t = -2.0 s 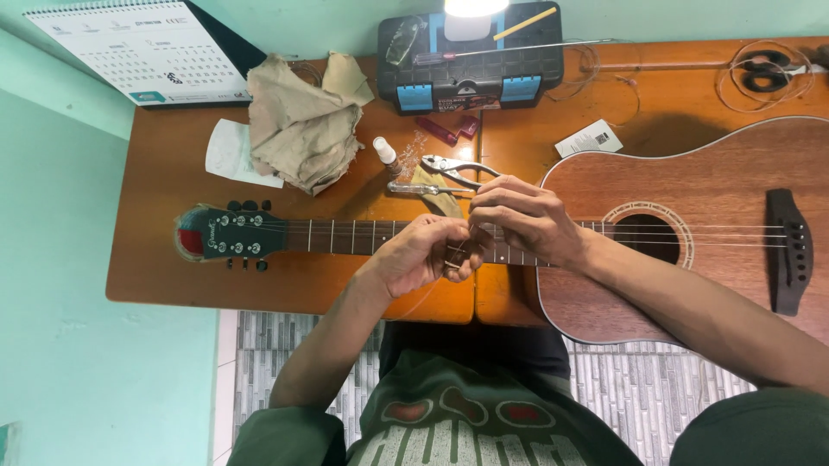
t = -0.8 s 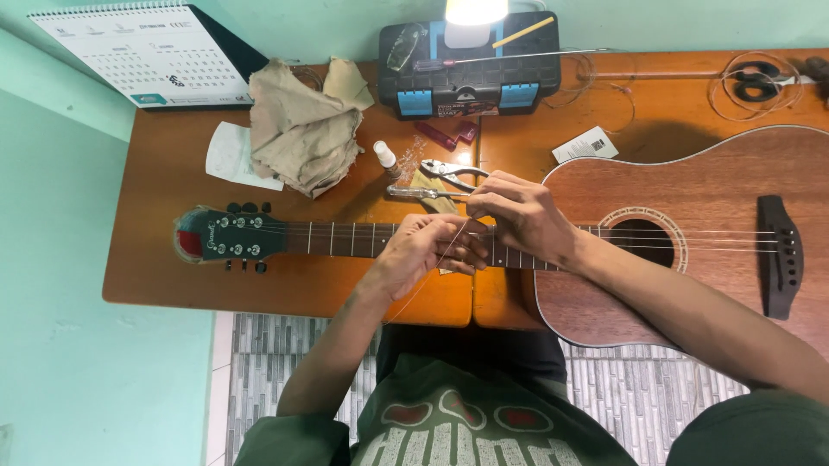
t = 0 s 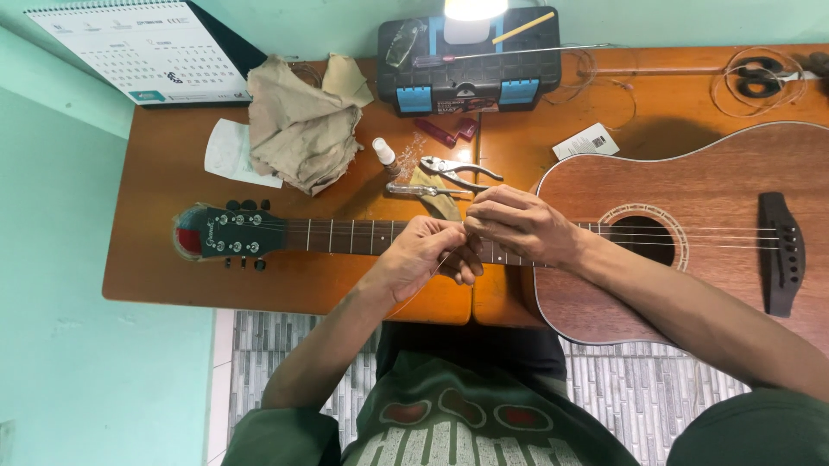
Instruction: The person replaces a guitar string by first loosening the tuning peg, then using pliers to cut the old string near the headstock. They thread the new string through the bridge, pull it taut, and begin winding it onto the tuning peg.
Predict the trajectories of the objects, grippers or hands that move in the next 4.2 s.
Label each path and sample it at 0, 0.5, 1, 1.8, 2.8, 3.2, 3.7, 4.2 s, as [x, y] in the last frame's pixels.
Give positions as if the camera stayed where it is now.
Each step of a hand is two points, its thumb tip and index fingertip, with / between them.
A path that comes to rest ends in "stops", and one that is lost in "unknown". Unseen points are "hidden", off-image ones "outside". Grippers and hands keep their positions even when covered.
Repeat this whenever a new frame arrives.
thin metal guitar string: [446, 256] [450, 220] [406, 229] [496, 207] [500, 261] [409, 294] [350, 224] [424, 286]
left hand: [466, 239]/[483, 244] [433, 254]/[462, 265] [285, 289]/[320, 257] [472, 218]/[480, 265] [461, 242]/[474, 281] [371, 202]/[404, 237] [164, 174]/[201, 173] [331, 197]/[369, 223]
right hand: [490, 251]/[466, 228] [492, 175]/[485, 180] [463, 218]/[462, 221] [523, 176]/[517, 185] [493, 208]/[459, 224] [491, 281]/[467, 167] [493, 267]/[469, 279] [506, 263]/[503, 254]

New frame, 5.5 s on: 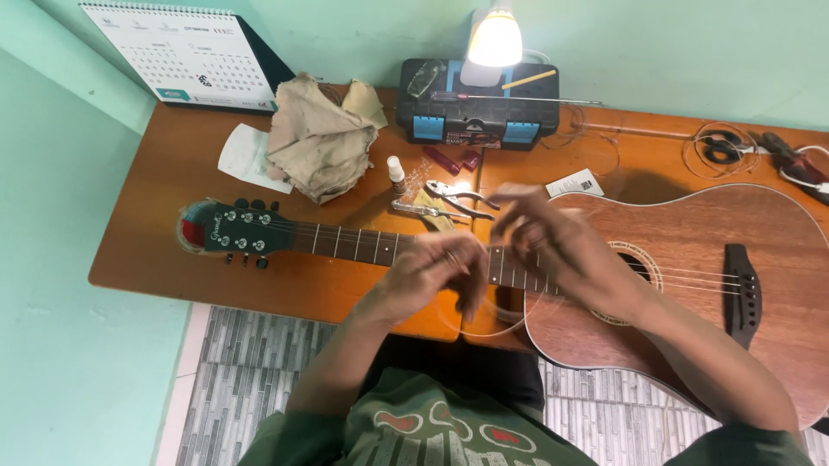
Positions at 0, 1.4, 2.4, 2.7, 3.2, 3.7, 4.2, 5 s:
thin metal guitar string: [486, 334] [508, 301] [504, 320] [519, 318] [504, 308] [500, 231] [469, 228] [484, 274]
left hand: [472, 243]/[488, 278] [479, 253]/[487, 289] [499, 282]/[505, 307] [498, 274]/[497, 268] [461, 228]/[484, 242] [365, 201]/[396, 204] [305, 187]/[334, 196] [387, 190]/[414, 203]
right hand: [517, 231]/[485, 214] [510, 266]/[510, 280] [514, 266]/[510, 281] [506, 255]/[509, 263] [523, 242]/[534, 170] [697, 133]/[637, 167] [651, 125]/[613, 170] [585, 199]/[564, 219]

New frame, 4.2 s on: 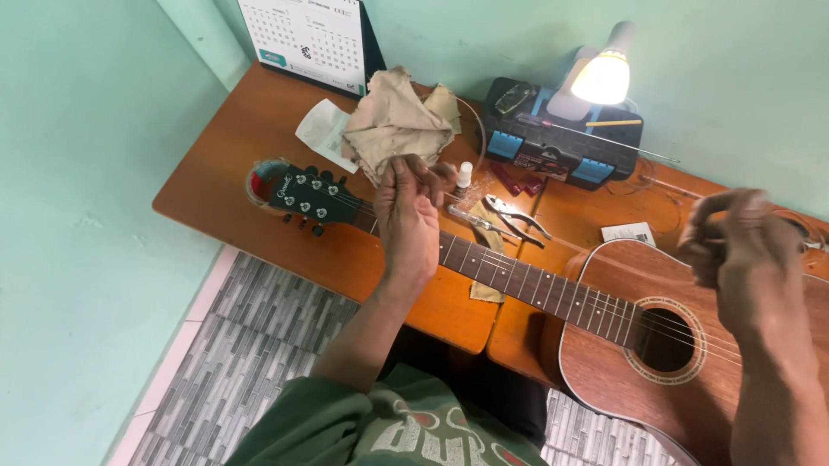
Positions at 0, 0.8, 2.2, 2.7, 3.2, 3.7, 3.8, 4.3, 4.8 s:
thin metal guitar string: [544, 241] [544, 289] [589, 217] [557, 242] [480, 165] [554, 311] [560, 261] [579, 278] [568, 193]
left hand: [401, 163]/[425, 178] [476, 185]/[497, 204] [477, 212]/[484, 238] [448, 195]/[462, 208] [416, 190]/[435, 201] [520, 260]/[532, 274] [530, 274]/[540, 281] [532, 281]/[536, 285] [433, 189]/[450, 203]
right hand: [756, 186]/[696, 222] [661, 243]/[630, 258] outside unknown

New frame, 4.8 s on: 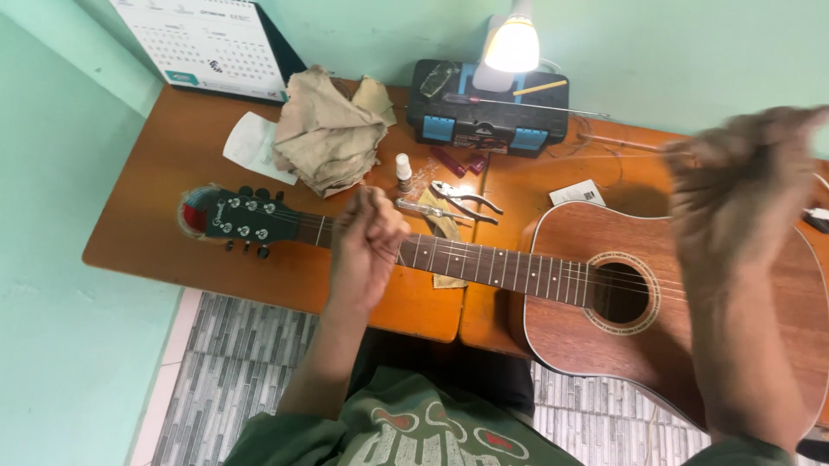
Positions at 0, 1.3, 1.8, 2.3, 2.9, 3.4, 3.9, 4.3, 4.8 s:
thin metal guitar string: [492, 175] [493, 279] [509, 267] [502, 276] [493, 315] [468, 281] [472, 251] [485, 263] [487, 249]
left hand: [360, 194]/[380, 206] [483, 286]/[497, 292] [443, 251]/[460, 245] [467, 304]/[470, 308] [476, 291]/[489, 276] [442, 243]/[452, 256] [428, 223]/[439, 227] [447, 226]/[459, 236] [453, 230]/[467, 239]
right hand: [799, 113]/[754, 136] [511, 242]/[494, 233] [522, 216]/[521, 215] [530, 230]/[521, 231] [503, 279]/[494, 261] [534, 236]/[512, 221] [514, 253]/[484, 235] [492, 266]/[488, 254] [522, 255]/[498, 258]

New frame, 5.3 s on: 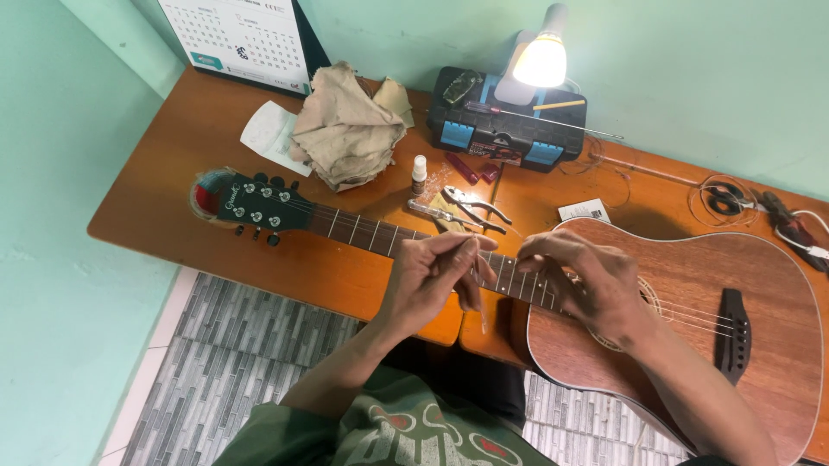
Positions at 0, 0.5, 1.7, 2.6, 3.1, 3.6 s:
thin metal guitar string: [495, 278] [486, 184] [498, 249] [501, 255] [510, 259] [520, 261]
left hand: [475, 247]/[494, 249] [407, 209]/[426, 218] [448, 235]/[465, 239] [454, 235]/[471, 240] [478, 248]/[495, 258] [471, 248]/[487, 257]
right hand: [532, 256]/[521, 242] [589, 225]/[556, 208] [570, 257]/[573, 194] [550, 271]/[525, 267] [527, 274]/[508, 272] [547, 316]/[611, 160]

